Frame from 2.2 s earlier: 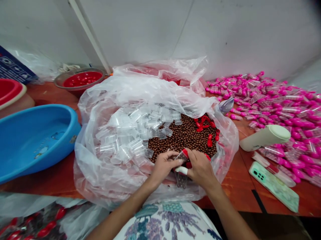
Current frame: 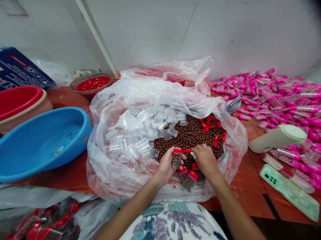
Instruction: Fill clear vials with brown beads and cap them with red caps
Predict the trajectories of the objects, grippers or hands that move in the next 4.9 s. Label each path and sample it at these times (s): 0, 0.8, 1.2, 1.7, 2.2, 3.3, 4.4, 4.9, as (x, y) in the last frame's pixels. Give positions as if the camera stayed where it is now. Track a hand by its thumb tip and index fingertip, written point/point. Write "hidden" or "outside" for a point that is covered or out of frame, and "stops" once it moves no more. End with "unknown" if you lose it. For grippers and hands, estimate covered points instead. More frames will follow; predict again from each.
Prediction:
clear bead vial: (176, 159) (180, 164) (178, 159) (182, 164) (183, 168) (189, 182) stops
red cap with strap: (178, 151) (182, 156) (181, 150) (185, 156) (186, 159) (193, 175) stops
clear bead vial: hidden hidden hidden hidden hidden (185, 149) (194, 149) (190, 153)
red cap with strap: hidden hidden hidden hidden hidden (214, 142) (206, 143) (195, 147)
left hand: (174, 147)/(182, 151) (181, 151)/(184, 156) (175, 145)/(185, 151) (179, 149)/(188, 163) (180, 151)/(186, 158) (184, 148)/(188, 144) (193, 151)/(195, 144) (191, 155)/(195, 150)
right hand: (196, 152)/(191, 152) (186, 162)/(180, 154) (198, 161)/(196, 160) (181, 171)/(186, 151) (183, 176)/(186, 156) (213, 148)/(215, 139) (206, 147)/(206, 140) (201, 152)/(197, 141)

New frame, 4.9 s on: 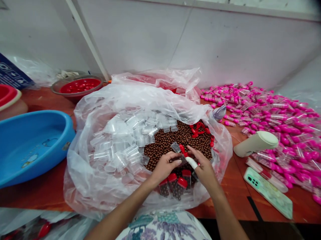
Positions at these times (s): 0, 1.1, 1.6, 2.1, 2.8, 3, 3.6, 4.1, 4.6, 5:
clear bead vial: (181, 160) (178, 162) (180, 165) (175, 173) (173, 174) (173, 174) (176, 177) (172, 181) stops
red cap with strap: (185, 153) (181, 156) (182, 158) (177, 164) (175, 164) (175, 164) (179, 167) (174, 172) stops
clear bead vial: (176, 147) (176, 147) (176, 147) (176, 147) (176, 147) (176, 147) (176, 147) (180, 146) (169, 147) (172, 149)
red cap with strap: hidden hidden hidden hidden hidden hidden hidden hidden (194, 134) (197, 146)
left hand: (181, 162)/(185, 156) (177, 163)/(178, 157) (179, 162)/(180, 161) (175, 159)/(180, 164) (171, 156)/(181, 161) (171, 155)/(182, 169) (176, 157)/(181, 158) (177, 148)/(176, 144) (166, 150)/(165, 144) (170, 151)/(169, 145)
right hand: (190, 159)/(187, 147) (183, 169)/(182, 154) (180, 172)/(183, 156) (177, 178)/(177, 162) (171, 185)/(179, 157) (171, 184)/(176, 159) (176, 184)/(180, 164) (175, 185)/(179, 161) (200, 139)/(194, 132) (200, 150)/(199, 145)

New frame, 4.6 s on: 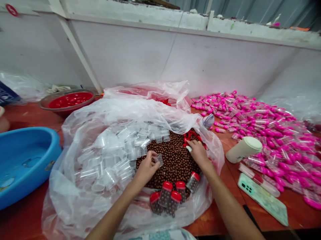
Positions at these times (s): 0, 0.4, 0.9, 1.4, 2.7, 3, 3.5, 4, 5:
clear bead vial: (158, 160) (164, 163) (169, 154) (170, 159) (173, 163) (174, 167) (174, 170) (174, 173) (163, 181)
red cap with strap: (187, 143) (189, 156) (189, 166) (186, 160) (186, 162) (179, 160) (177, 163) (177, 165) (166, 171)
left hand: (159, 162)/(158, 156) (163, 163)/(162, 157) (169, 155)/(165, 152) (170, 161)/(171, 155) (172, 165)/(173, 158) (173, 169)/(175, 162) (173, 172)/(174, 164) (173, 176)/(173, 168) (163, 163)/(169, 161)
right hand: (193, 148)/(186, 142) (193, 160)/(192, 155) (190, 171)/(190, 163) (188, 166)/(187, 157) (189, 167)/(187, 158) (184, 166)/(180, 157) (175, 180)/(178, 158) (173, 181)/(176, 162) (177, 179)/(176, 179)

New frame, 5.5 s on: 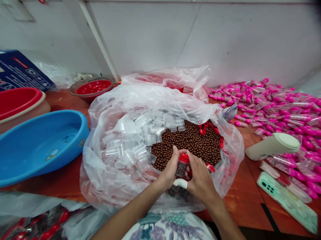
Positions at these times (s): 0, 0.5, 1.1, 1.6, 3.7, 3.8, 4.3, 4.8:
clear bead vial: (182, 168) (183, 175) (165, 182) (154, 197) hidden hidden hidden hidden
red cap with strap: (184, 158) (185, 166) (167, 174) (156, 187) hidden hidden hidden hidden
filled red-capped vial: (210, 169) (210, 169) (210, 169) (202, 197) hidden hidden hidden hidden
left hand: (177, 149)/(189, 151) (184, 158)/(190, 156) (165, 162)/(174, 171) (159, 178)/(163, 176) outside outside unknown
right hand: (179, 177)/(187, 153) (181, 179)/(183, 161) (207, 181)/(201, 165) (203, 187)/(203, 173) outside outside/(36, 233) (153, 228)/(135, 218) (189, 153)/(184, 144)

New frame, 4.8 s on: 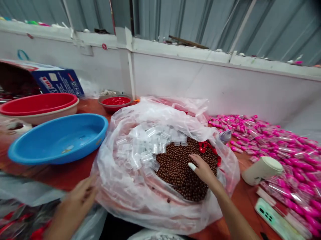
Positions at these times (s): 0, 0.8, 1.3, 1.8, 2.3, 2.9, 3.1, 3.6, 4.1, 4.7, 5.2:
clear bead vial: hidden (176, 166) (172, 166) (180, 161) (185, 158) (183, 159) (184, 159) (182, 164) (186, 159) (187, 158) (183, 160)
red cap with strap: hidden hidden hidden hidden hidden (201, 156) (201, 154) (205, 164) (204, 167) (203, 164) (198, 162)
left hand: (110, 182)/(112, 171) (175, 167)/(179, 161) (174, 165)/(176, 161) (181, 160)/(181, 160) (186, 160)/(185, 156) (185, 161)/(184, 155) (186, 163)/(185, 157) (183, 165)/(184, 161) (186, 161)/(187, 157) (187, 159)/(187, 154) (184, 162)/(184, 157)
right hand: (192, 163)/(188, 155) (190, 156)/(186, 153) (197, 146)/(195, 140) (209, 173)/(204, 165) (206, 172)/(202, 164) (203, 159)/(201, 153) (201, 157)/(200, 149) (205, 163)/(205, 159) (207, 165)/(206, 161) (206, 168)/(205, 162) (200, 167)/(198, 163)

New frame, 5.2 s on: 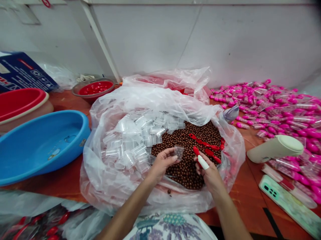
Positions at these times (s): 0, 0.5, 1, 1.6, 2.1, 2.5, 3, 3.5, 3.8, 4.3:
clear bead vial: (178, 153) (180, 157) (185, 167) (182, 168) (181, 171) (179, 175) (176, 179) (177, 183) (182, 185) (182, 185)
red cap with strap: (196, 151) (195, 152) (195, 149) (184, 160) (182, 161) (182, 165) (177, 168) (179, 174) (184, 176) (184, 176)
left hand: (179, 158)/(179, 150) (179, 161)/(180, 153) (183, 170)/(186, 162) (182, 171)/(184, 163) (182, 173)/(182, 165) (171, 155)/(186, 165) (175, 160)/(186, 170) (178, 164)/(185, 174) (163, 145)/(164, 139) (162, 143)/(167, 139)
right hand: (199, 159)/(196, 153) (196, 159)/(195, 150) (197, 155)/(195, 148) (189, 168)/(184, 156) (180, 180)/(182, 158) (180, 180)/(180, 163) (179, 184)/(181, 161) (181, 186)/(179, 167) (187, 188)/(186, 166) (213, 161)/(208, 150)

